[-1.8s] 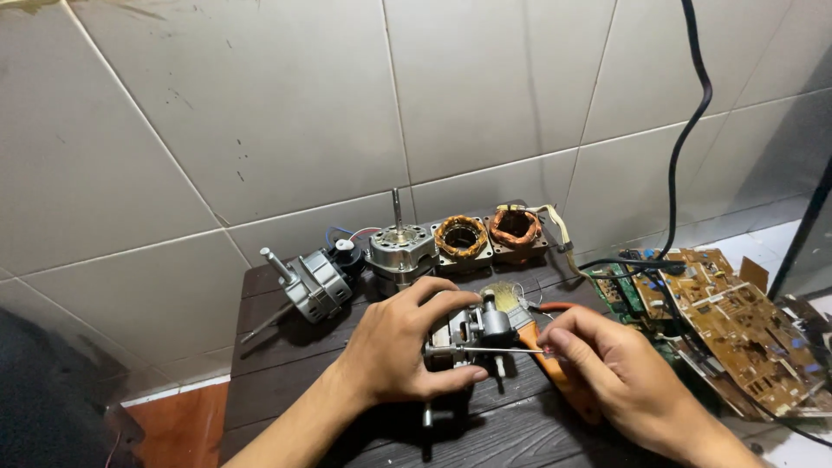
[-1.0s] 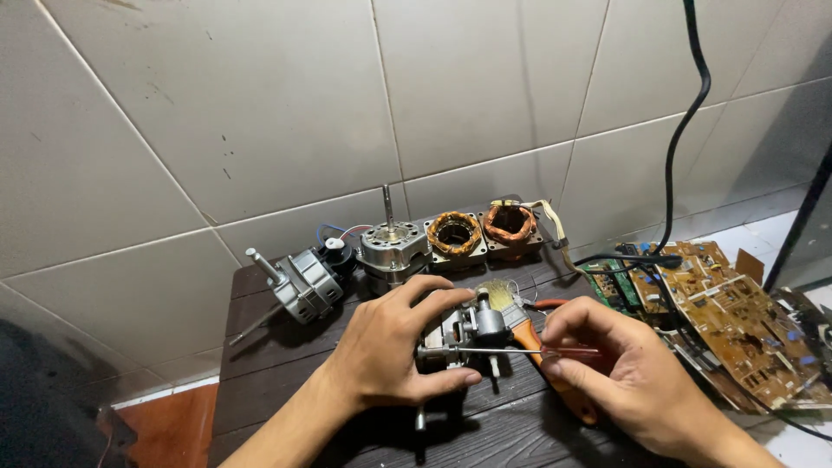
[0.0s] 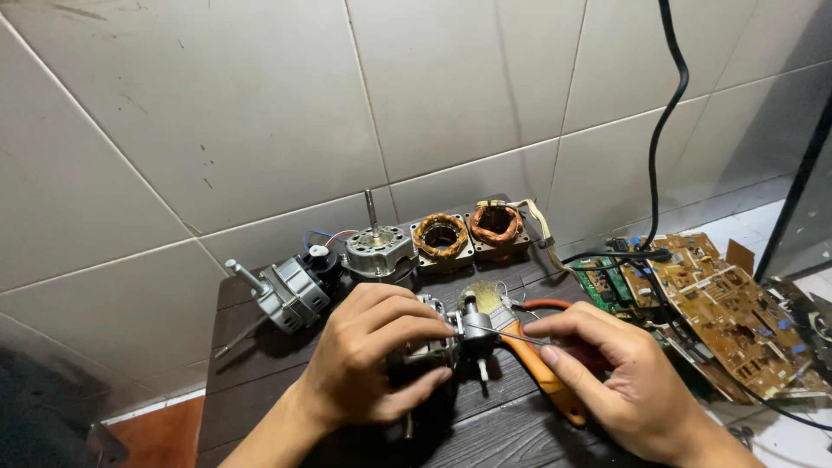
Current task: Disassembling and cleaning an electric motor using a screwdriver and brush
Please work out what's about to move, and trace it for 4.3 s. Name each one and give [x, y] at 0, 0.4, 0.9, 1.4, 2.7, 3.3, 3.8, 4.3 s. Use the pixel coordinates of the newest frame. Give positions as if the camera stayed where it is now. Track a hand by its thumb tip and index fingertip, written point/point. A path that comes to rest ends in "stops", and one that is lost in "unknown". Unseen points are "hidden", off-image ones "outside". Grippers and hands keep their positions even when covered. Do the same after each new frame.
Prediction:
red-handled screwdriver: [539, 343] [524, 359] [518, 356] [535, 339] [528, 348] [509, 385] [504, 301] [517, 314]
left hand: [449, 364]/[444, 344] [442, 361]/[437, 343] [440, 364]/[437, 290] [441, 365]/[428, 276] [436, 400]/[428, 284] [433, 396]/[423, 283] [437, 380]/[418, 299] [429, 388]/[427, 300]
right hand: [548, 353]/[528, 334] [527, 367]/[515, 360] [524, 367]/[510, 359] [549, 340]/[524, 311] [526, 366]/[516, 363] [476, 385]/[483, 380] [513, 318]/[505, 302] [527, 314]/[503, 309]

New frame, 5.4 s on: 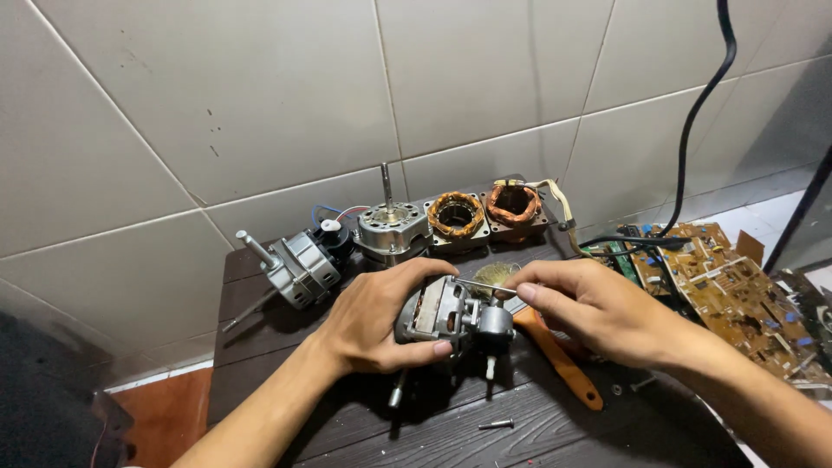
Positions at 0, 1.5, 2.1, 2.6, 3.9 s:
red-handled screwdriver: [520, 292] [522, 276] [523, 285] [525, 275] [528, 278]
right hand: [526, 289]/[500, 302] [525, 270]/[529, 279] [529, 270]/[526, 276] [532, 286]/[525, 272] [534, 282]/[525, 285]

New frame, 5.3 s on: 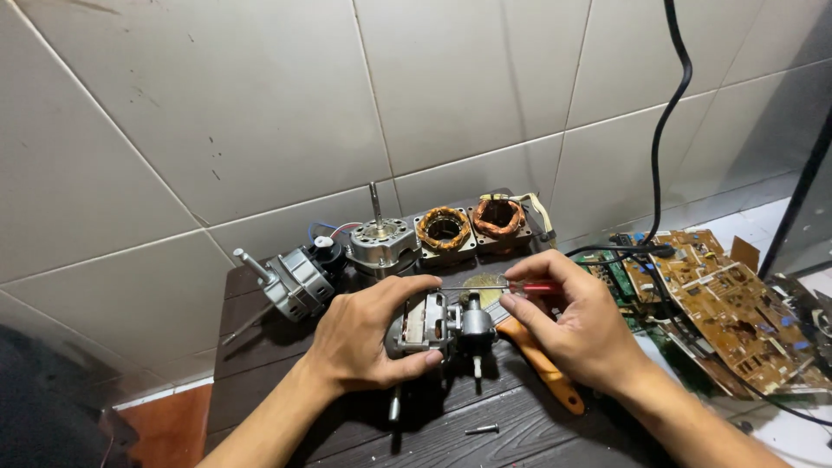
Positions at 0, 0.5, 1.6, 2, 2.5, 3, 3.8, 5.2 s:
silver fan motor with gearbox: [433, 324] [431, 323] [434, 323] [429, 325] [425, 319] [432, 318] [431, 324] [415, 339]
red-handled screwdriver: [510, 287] [510, 294] [511, 303] [506, 287] [474, 270] [551, 362] [691, 401] [665, 408]
long silver screw: hidden hidden hidden hidden [440, 289] [455, 340] [481, 429] [481, 429]
left hand: [438, 352]/[436, 280] [438, 354]/[437, 282] [438, 354]/[438, 282] [437, 361]/[439, 283] [439, 355]/[431, 277] [440, 353]/[432, 277] [445, 379]/[438, 278] [370, 282]/[402, 288]
right hand: [505, 298]/[508, 279] [508, 296]/[503, 294] [501, 315]/[496, 302] [486, 293]/[478, 289] [441, 286]/[445, 297] [517, 372]/[514, 374] [660, 414]/[656, 397] [660, 423]/[646, 385]

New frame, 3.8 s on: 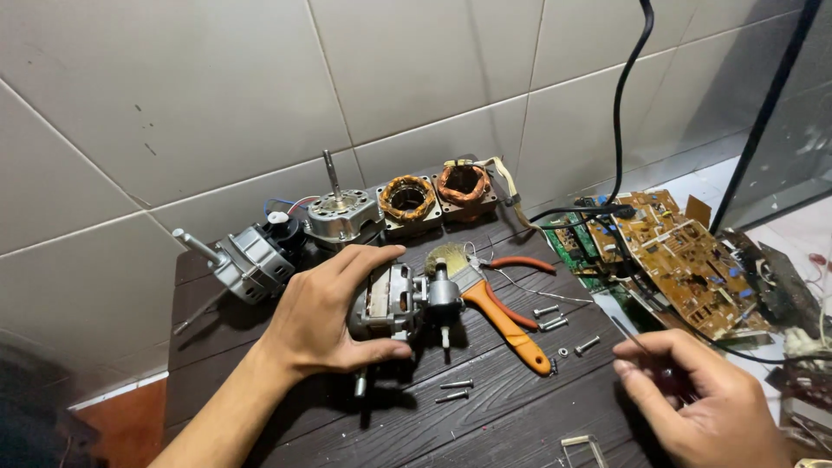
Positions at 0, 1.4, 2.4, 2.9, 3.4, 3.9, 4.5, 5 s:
silver fan motor with gearbox: [397, 299] [381, 316] [393, 305] [393, 307] [393, 306] [391, 299] stops
red-handled screwdriver: [653, 356] [629, 365] [487, 320] [470, 332] [467, 332] [492, 337] stops
left hand: [413, 354]/[402, 252] [326, 260]/[365, 264] [379, 351]/[386, 254] [396, 348]/[385, 256] [399, 383]/[384, 251] [397, 353]/[376, 250] [389, 329]/[371, 241] [380, 316]/[374, 254]
right hand: [624, 370]/[620, 355] [624, 379]/[611, 344] [497, 331]/[488, 317] [478, 341]/[470, 330] [474, 349]/[467, 328] [497, 350]/[495, 338] stops

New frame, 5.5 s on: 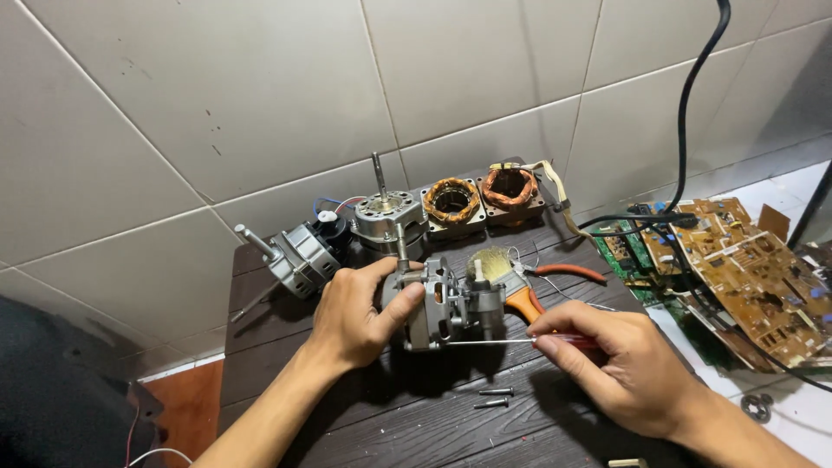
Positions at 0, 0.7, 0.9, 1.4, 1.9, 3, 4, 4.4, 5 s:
silver fan motor with gearbox: [437, 304] [445, 295] stops
red-handled screwdriver: [533, 341] [540, 326] [541, 327] [539, 327] [528, 324] [536, 332] [534, 313] stops
left hand: [419, 286]/[410, 282] [423, 284]/[422, 242] [439, 331]/[431, 242] [464, 344]/[431, 246] [463, 340]/[423, 247] stops
right hand: [544, 348]/[535, 341] [552, 336]/[541, 332] [556, 337]/[544, 333] [553, 335]/[540, 334] [534, 324]/[544, 356] [538, 345]/[529, 308] [534, 333]/[544, 319] [536, 334]/[537, 298] [543, 329]/[538, 313]

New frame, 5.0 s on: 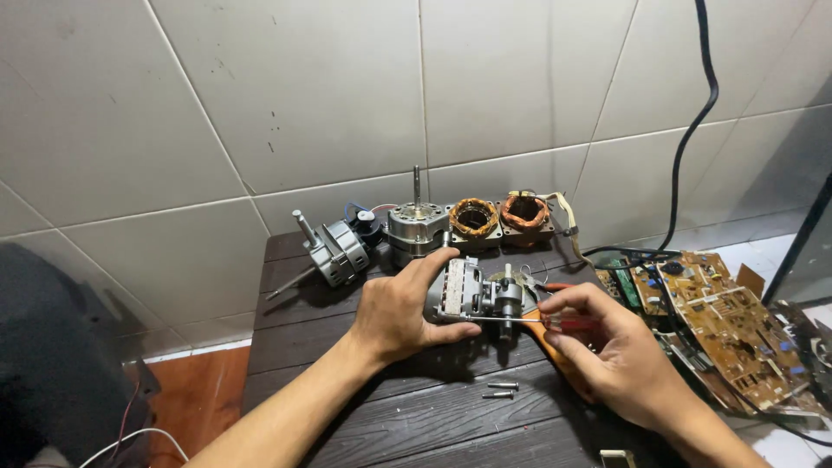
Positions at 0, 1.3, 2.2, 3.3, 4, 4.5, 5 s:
silver fan motor with gearbox: [468, 292] [470, 293] [480, 284] [497, 291] [495, 301] [473, 299] [473, 303]
red-handled screwdriver: [543, 321] [545, 324] [546, 327] hidden hidden [587, 347] hidden
left hand: [478, 333]/[451, 251] [481, 334]/[454, 250] [479, 315]/[475, 311] [512, 318]/[504, 322] [496, 353]/[479, 245] [479, 355]/[468, 267] [479, 357]/[459, 271]
right hand: [550, 334]/[546, 320] [563, 328]/[550, 320] [552, 338]/[544, 331] [676, 391]/[645, 362] unknown

